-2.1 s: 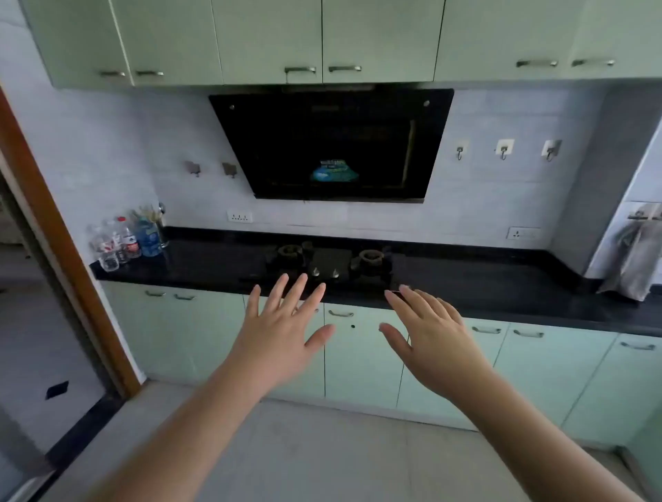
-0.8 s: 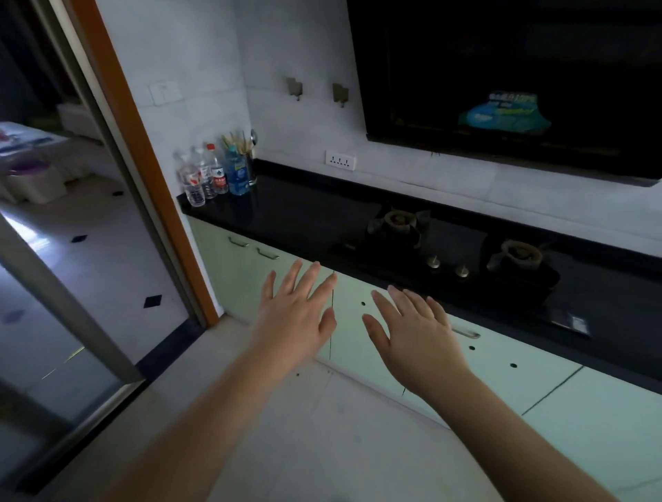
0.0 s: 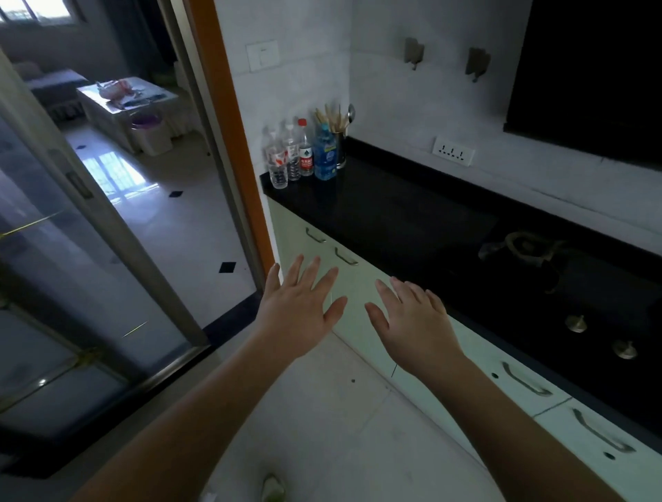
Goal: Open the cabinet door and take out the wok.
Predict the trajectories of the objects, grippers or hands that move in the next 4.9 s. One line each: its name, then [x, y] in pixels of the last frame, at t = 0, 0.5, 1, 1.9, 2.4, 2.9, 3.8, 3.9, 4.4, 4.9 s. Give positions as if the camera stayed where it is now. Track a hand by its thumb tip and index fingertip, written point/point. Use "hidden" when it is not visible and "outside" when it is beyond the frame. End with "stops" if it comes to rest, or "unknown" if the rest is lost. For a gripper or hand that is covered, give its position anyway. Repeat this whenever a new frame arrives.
pale green cabinet door: [305, 254] [305, 254] [305, 254] [305, 254] [305, 254] [298, 255] [280, 258] [278, 258] [270, 255] [268, 254]
pale green cabinet door: [362, 295] [362, 295] [362, 295] [362, 295] [362, 295] [368, 299] [363, 314] [361, 316] [353, 316] [353, 327]
left hand: [346, 295]/[338, 259] [260, 238]/[264, 216] [284, 218]/[290, 208] [297, 222]/[309, 220] [299, 237]/[310, 233] [314, 247]/[322, 239] [272, 264]/[275, 256] [268, 261]/[269, 256] [244, 254]/[242, 256] [238, 259]/[250, 259]
right hand: [369, 302]/[378, 276] [278, 247]/[298, 235] [302, 239]/[315, 228] [305, 240]/[324, 233] [310, 247]/[330, 242] [324, 256]/[343, 253] [302, 274]/[318, 294] [301, 277]/[317, 300] [295, 283]/[312, 301] [302, 307]/[323, 296]

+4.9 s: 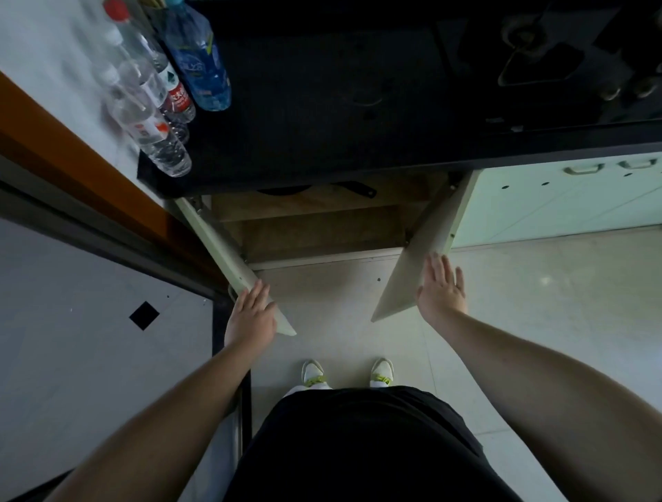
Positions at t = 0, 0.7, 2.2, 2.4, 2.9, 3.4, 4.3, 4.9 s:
pale green cabinet door: [234, 264] [240, 270] [203, 281] [202, 280] [246, 263] stops
pale green cabinet door: [426, 248] [467, 250] [475, 249] stops
left hand: [273, 313]/[275, 297] [279, 320]/[268, 311] [185, 362]/[179, 347] [198, 340]/[192, 329] [296, 285]/[290, 252] [345, 250]/[335, 220] [348, 218]/[341, 197] [343, 205]/[339, 192]
right hand: [422, 285]/[429, 254] [505, 306]/[510, 289] [323, 311]/[331, 285] [324, 307]/[333, 279] [357, 276]/[368, 241] [375, 244]/[387, 212] [357, 208]/[366, 187] [347, 186]/[358, 186]

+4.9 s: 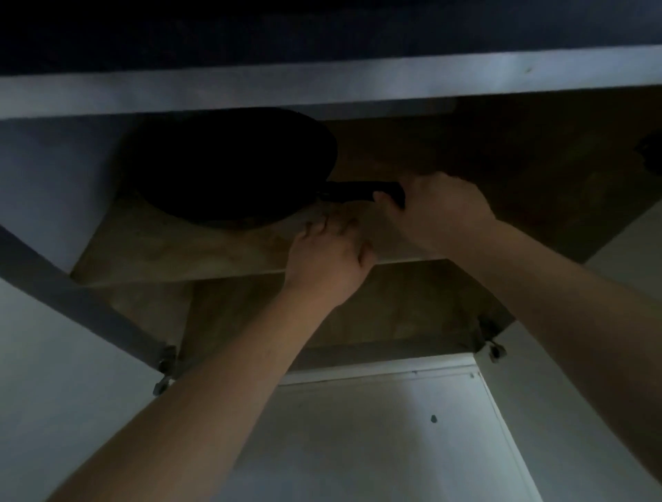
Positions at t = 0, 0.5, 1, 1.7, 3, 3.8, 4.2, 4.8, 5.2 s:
black wok with a long handle: [236, 166] [239, 180] [245, 177] [279, 196] [292, 194] [297, 188] [272, 201] hidden hidden
left hand: [366, 243]/[355, 221] [329, 198]/[354, 219] [331, 218]/[341, 225] [350, 261]/[356, 274] [350, 282]/[327, 293] [369, 313]/[345, 313] outside unknown
right hand: [378, 189]/[401, 197] [358, 205]/[388, 209] [319, 264]/[332, 276] [329, 357]/[337, 367] [312, 363]/[339, 376] [326, 409]/[375, 423] unknown

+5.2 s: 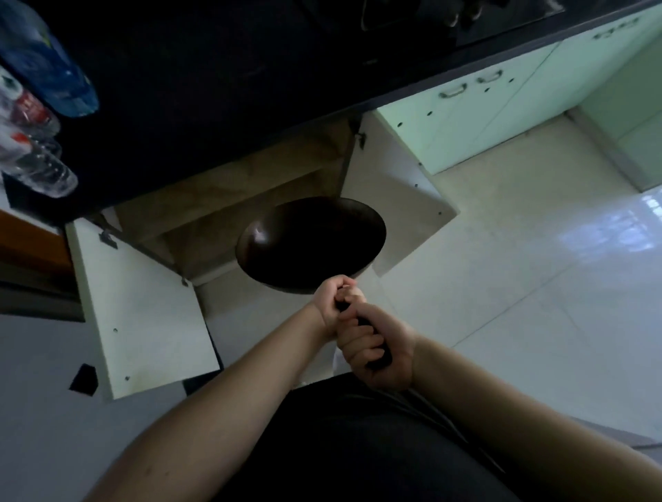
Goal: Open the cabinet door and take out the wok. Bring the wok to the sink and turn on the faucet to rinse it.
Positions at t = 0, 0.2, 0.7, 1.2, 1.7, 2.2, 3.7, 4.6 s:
black wok with a long handle: [311, 244] [333, 219] [388, 112] [481, 28] outside outside outside hidden
left hand: [357, 286]/[339, 295] [381, 275]/[362, 287] [426, 202]/[407, 211] [484, 142]/[467, 141] [526, 74]/[509, 67] [654, 109]/[643, 93] outside unknown

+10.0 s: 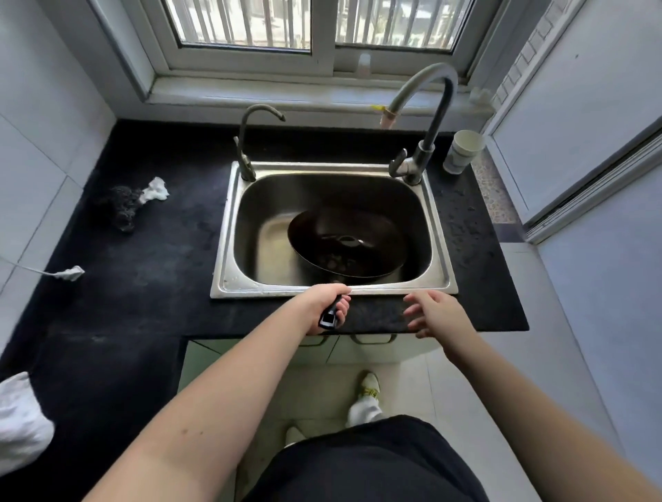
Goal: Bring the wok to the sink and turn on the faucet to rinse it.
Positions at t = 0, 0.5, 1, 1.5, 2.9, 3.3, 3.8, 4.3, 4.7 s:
black wok with a long handle: [346, 243] [357, 235] [363, 231] [362, 230] [351, 238] [338, 241] [331, 232] [329, 228] [325, 229]
left hand: [351, 292]/[347, 299] [335, 274]/[332, 299] [335, 277]/[331, 298] [337, 281]/[331, 297] [336, 298]/[337, 300] [309, 306]/[312, 313] [317, 315]/[313, 316] [317, 332]/[311, 321] [307, 331]/[309, 329]
right hand: [416, 297]/[405, 303] [422, 232]/[409, 233] [399, 169]/[404, 150] [386, 179]/[390, 161] [323, 287]/[325, 294] [303, 283]/[296, 297] [303, 294]/[295, 309] [302, 310]/[297, 318] [297, 305]/[295, 318]

